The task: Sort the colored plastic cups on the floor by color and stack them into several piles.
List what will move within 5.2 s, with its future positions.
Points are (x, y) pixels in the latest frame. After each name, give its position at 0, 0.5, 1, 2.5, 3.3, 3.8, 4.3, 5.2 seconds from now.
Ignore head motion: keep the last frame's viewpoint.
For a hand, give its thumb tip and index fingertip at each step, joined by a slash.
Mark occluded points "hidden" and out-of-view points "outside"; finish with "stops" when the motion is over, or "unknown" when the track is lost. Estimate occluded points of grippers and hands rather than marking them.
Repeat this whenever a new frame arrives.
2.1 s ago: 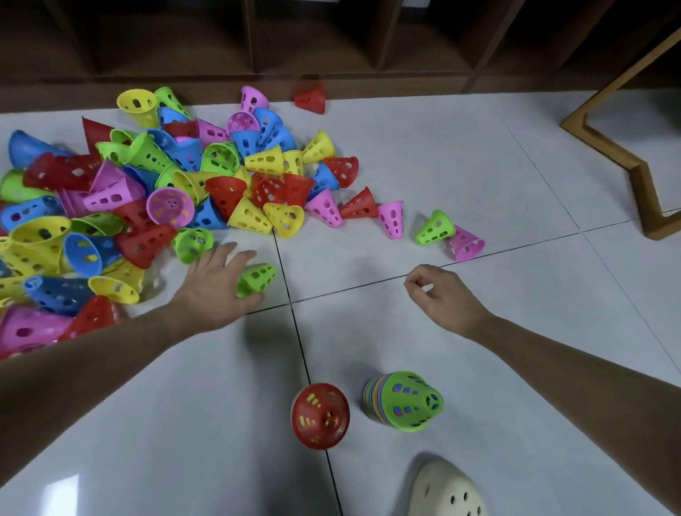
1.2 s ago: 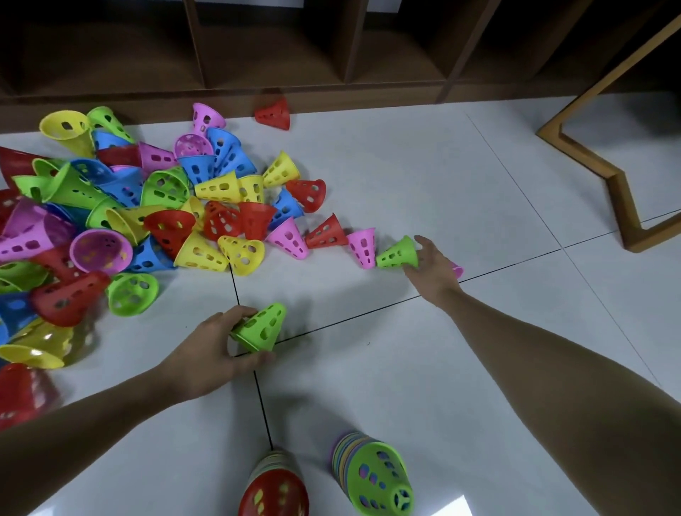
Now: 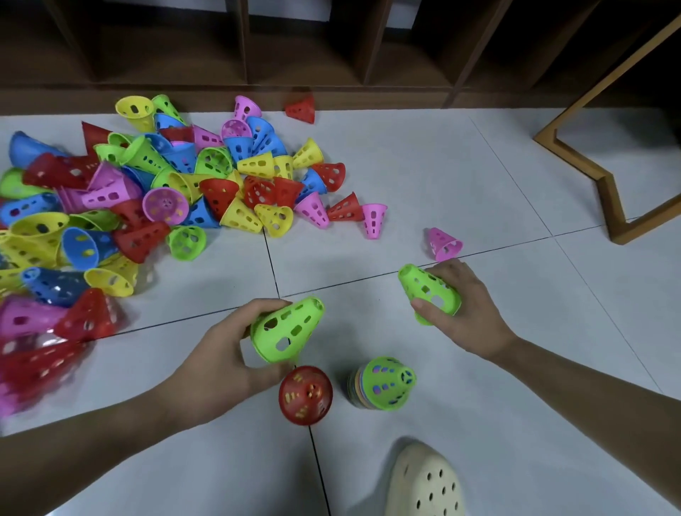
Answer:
green perforated cup: (287, 330) (297, 379) (303, 402) (313, 403) (313, 403) (313, 403) (313, 403) hidden
green perforated cup: (429, 291) (422, 355) (388, 387) (383, 384) (383, 384) (383, 384) (383, 384) hidden
yellow perforated cup: (113, 277) (113, 277) (113, 277) (113, 277) (153, 324) (187, 308) (274, 384) (302, 397)
green perforated cup: (186, 243) (186, 243) (186, 243) (190, 241) (243, 281) (294, 282) (394, 350) (384, 386)
left hand: (296, 372)/(292, 313) (315, 418)/(303, 372) (303, 432)/(303, 383) (136, 285)/(102, 266) (151, 344)/(145, 315) (190, 333)/(188, 318) (296, 423)/(277, 368) (289, 438)/(292, 348)
right hand: (416, 301)/(419, 284) (407, 370)/(416, 334) (391, 416)/(386, 365) (170, 251)/(182, 217) (225, 283)/(246, 271) (273, 291)/(278, 278) (382, 365)/(389, 335) (385, 413)/(388, 379)

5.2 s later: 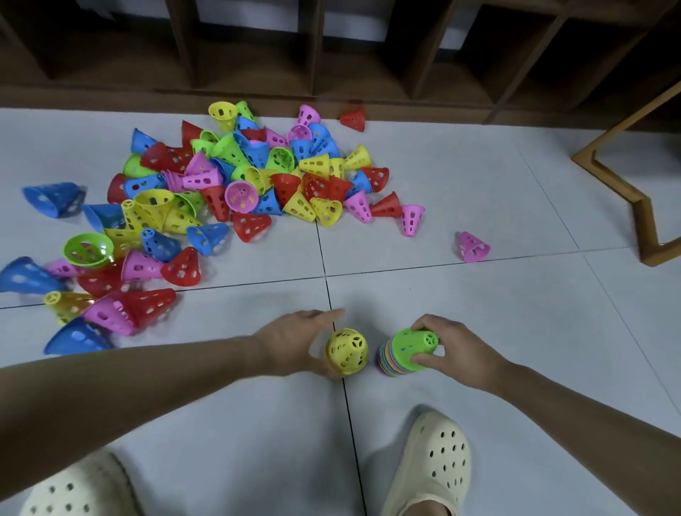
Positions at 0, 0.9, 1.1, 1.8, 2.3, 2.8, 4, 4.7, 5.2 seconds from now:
green perforated cup: (413, 347) (404, 336) (403, 333) (403, 333) (403, 333) (403, 333) (403, 333) (403, 333) hidden
pink perforated cup: (110, 314) (110, 314) (110, 314) (119, 302) (156, 336) (155, 338) hidden hidden hidden
red perforated cup: (151, 304) (151, 304) (151, 304) (181, 295) (214, 317) (208, 321) (208, 321) hidden hidden
blue perforated cup: (78, 338) (78, 338) (78, 338) (78, 338) (78, 338) (98, 381) (148, 343) stops
red perforated cup: (182, 268) (182, 268) (182, 268) (182, 268) (182, 268) (178, 265) (197, 287) (210, 326) (210, 326)
red perforated cup: (101, 279) (101, 279) (101, 279) (101, 279) (101, 279) (101, 279) (101, 279) (101, 279) (115, 285)
blue perforated cup: (208, 237) (208, 237) (208, 237) (208, 237) (208, 237) (208, 237) (208, 237) (208, 237) (216, 275)
left hand: (337, 370)/(342, 308) (81, 337)/(97, 291) (84, 341)/(125, 295) (131, 307)/(118, 293) (153, 354)/(132, 329) (128, 385)/(97, 398) (162, 353)/(161, 329) (96, 303)/(78, 281) (121, 294)/(94, 284)
right hand: (413, 362)/(417, 339) (164, 312)/(167, 300) (155, 309)/(144, 283) (165, 303)/(185, 280) (203, 331)/(224, 304) (170, 257)/(194, 269) (188, 297)/(203, 280) (206, 270)/(214, 252) (207, 288)/(217, 267)

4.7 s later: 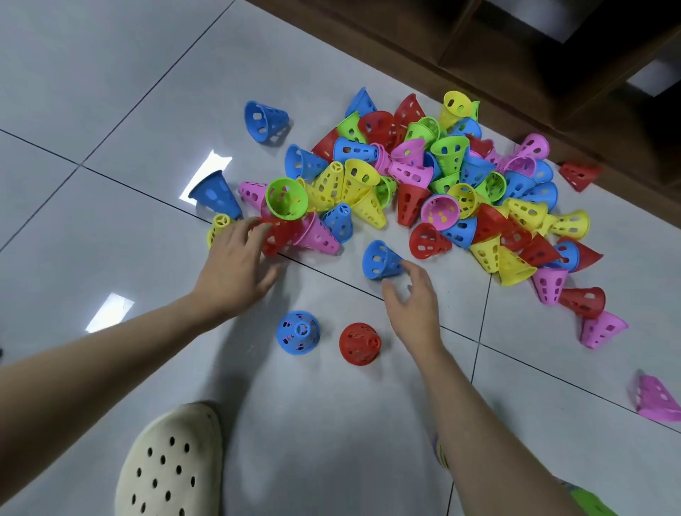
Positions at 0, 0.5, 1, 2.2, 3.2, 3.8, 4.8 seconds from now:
red perforated cup: (281, 234) (291, 248) (293, 277) (293, 330) (293, 330) hidden hidden
blue perforated cup: (381, 261) (374, 281) (397, 305) (345, 351) (343, 349) (343, 349) hidden
yellow perforated cup: (219, 228) (219, 228) (219, 228) (219, 228) (245, 234) (289, 331) (291, 340)
pink perforated cup: (316, 235) (316, 235) (316, 235) (316, 235) (316, 251) (374, 303) (332, 347)
green perforated cup: (286, 199) (286, 199) (286, 199) (286, 199) (286, 199) (286, 199) (287, 256)
left hand: (277, 265)/(267, 230) (297, 263)/(279, 239) (306, 295)/(291, 266) (277, 313)/(274, 280) (257, 253)/(237, 228) (297, 348)/(293, 318) (303, 253)/(286, 245)
right hand: (386, 283)/(398, 265) (366, 295)/(382, 275) (393, 309)/(410, 306) (343, 378)/(354, 339) (307, 268)/(322, 252) (375, 315)/(390, 293) (345, 349)/(352, 327)

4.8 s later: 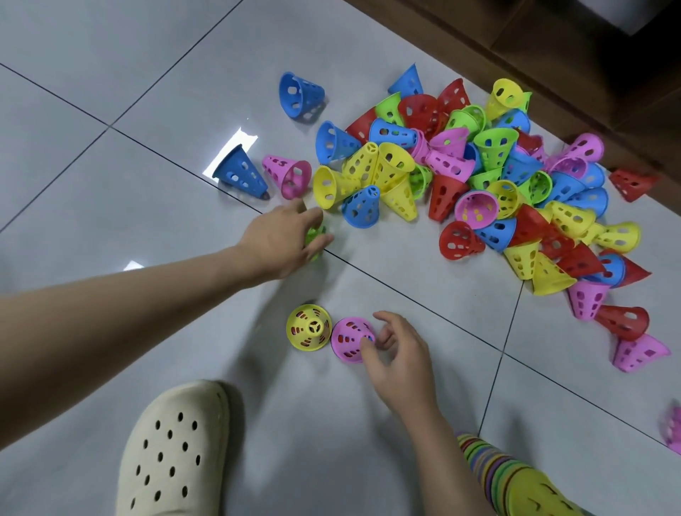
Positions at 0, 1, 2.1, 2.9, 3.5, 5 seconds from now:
green perforated cup: (315, 238) (292, 265) (313, 322) (311, 318) (311, 318) hidden
blue perforated cup: (361, 206) (351, 215) (380, 333) (359, 340) (357, 336) hidden
yellow perforated cup: (332, 187) (332, 187) (332, 187) (344, 195) (290, 245) (334, 313)
red perforated cup: (460, 240) (460, 240) (460, 240) (460, 240) (460, 240) (378, 341)
left hand: (329, 237)/(312, 227) (294, 282)/(286, 256) (319, 339)/(322, 307) (349, 206)/(335, 179) (314, 272)/(295, 241) (337, 335)/(342, 299)
right hand: (365, 343)/(373, 321) (354, 219)/(361, 193) (373, 339)/(393, 322) (346, 346)/(362, 324) (424, 262)/(428, 261) (370, 357)/(390, 336)

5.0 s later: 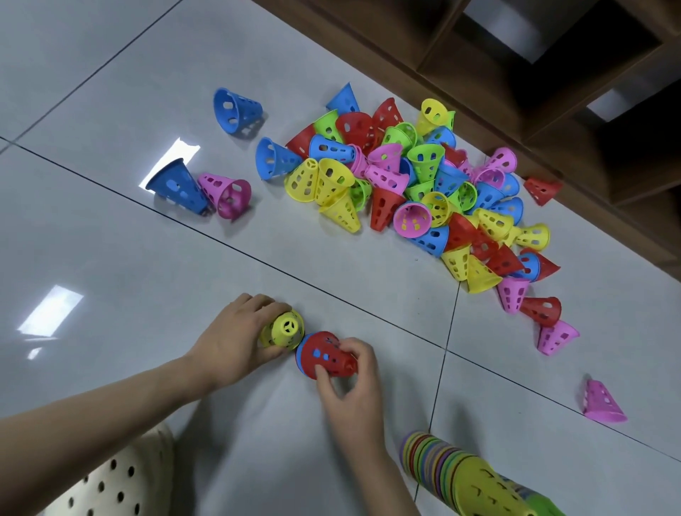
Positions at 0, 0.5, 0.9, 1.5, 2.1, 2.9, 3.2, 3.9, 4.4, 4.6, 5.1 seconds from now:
red perforated cup: (326, 355) (323, 318) (321, 317) (321, 317) (321, 317) hidden hidden hidden hidden hidden hidden
blue perforated cup: (178, 186) (178, 186) (179, 200) (223, 247) (268, 337) (266, 295) (267, 296) (267, 296) (267, 296) hidden hidden
yellow perforated cup: (342, 211) (342, 211) (342, 211) (329, 207) (372, 278) (331, 300) (329, 291) stops
pink perforated cup: (226, 195) (226, 195) (226, 195) (226, 195) (226, 195) (226, 195) (223, 200) (236, 240) (258, 256) (266, 279) (268, 293)
nested pink and yellow cups: (412, 220) (412, 220) (412, 220) (412, 220) (412, 220) (412, 220) (412, 220) (393, 234) (388, 265) (385, 277) (378, 280)
blue perforated cup: hidden hidden hidden hidden hidden hidden hidden (403, 215) (396, 248) (388, 256) (381, 256)
left hand: (286, 353)/(290, 316) (241, 336)/(256, 277) (155, 232)/(172, 193) (246, 259)/(231, 241) (280, 350)/(282, 323) (253, 315)/(262, 270) (220, 184)/(205, 167) (251, 251)/(222, 214) (273, 280)/(259, 230) (274, 308)/(267, 254) (275, 309)/(275, 279)
right hand: (319, 371)/(338, 348) (312, 330)/(332, 296) (336, 233)/(351, 212) (326, 221)/(343, 208) (378, 293)/(385, 277) (326, 306)/(337, 285) (384, 240)/(393, 231) (390, 220)/(408, 212) (391, 246)/(408, 252) (381, 256)/(396, 265) (373, 258)/(381, 272)

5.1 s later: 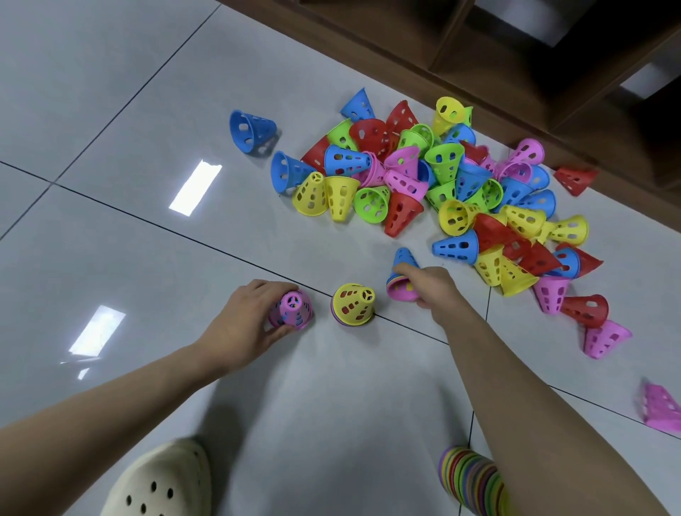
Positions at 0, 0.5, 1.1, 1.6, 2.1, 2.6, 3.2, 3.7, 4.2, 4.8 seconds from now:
nested pink and yellow cups: (403, 288) hidden hidden hidden hidden hidden hidden hidden (397, 391) (403, 342)
blue perforated cup: (404, 264) (423, 258) (361, 302) (353, 316) (347, 313) (347, 313) (347, 313) (347, 313) (347, 313) hidden
blue perforated cup: hidden (413, 311) (413, 311) (413, 311) (413, 311) (413, 311) (413, 311) (394, 435) (399, 348) (357, 294)
yellow perforated cup: (311, 194) (311, 194) (314, 192) (314, 212) (300, 304) (301, 303) (301, 303) hidden hidden hidden
blue perforated cup: (289, 171) (289, 171) (289, 171) (289, 171) (289, 171) (304, 188) (281, 212) (310, 302) (302, 310) (302, 310)
left hand: (300, 325)/(298, 295) (303, 319)/(305, 284) (318, 202)/(309, 163) (317, 214)/(304, 202) (313, 304)/(307, 285) (315, 206)/(296, 162) (297, 237)/(275, 216) (320, 337)/(313, 290) (281, 282)/(282, 257) (314, 199)/(349, 182)
right hand: (396, 266)/(406, 280) (408, 270)/(414, 268) (350, 317)/(368, 289) (353, 343)/(367, 304) (356, 362)/(373, 329) (365, 359)/(374, 332) (359, 337)/(370, 304) (391, 449)/(397, 412) (385, 344)/(395, 340) (351, 295)/(366, 276)

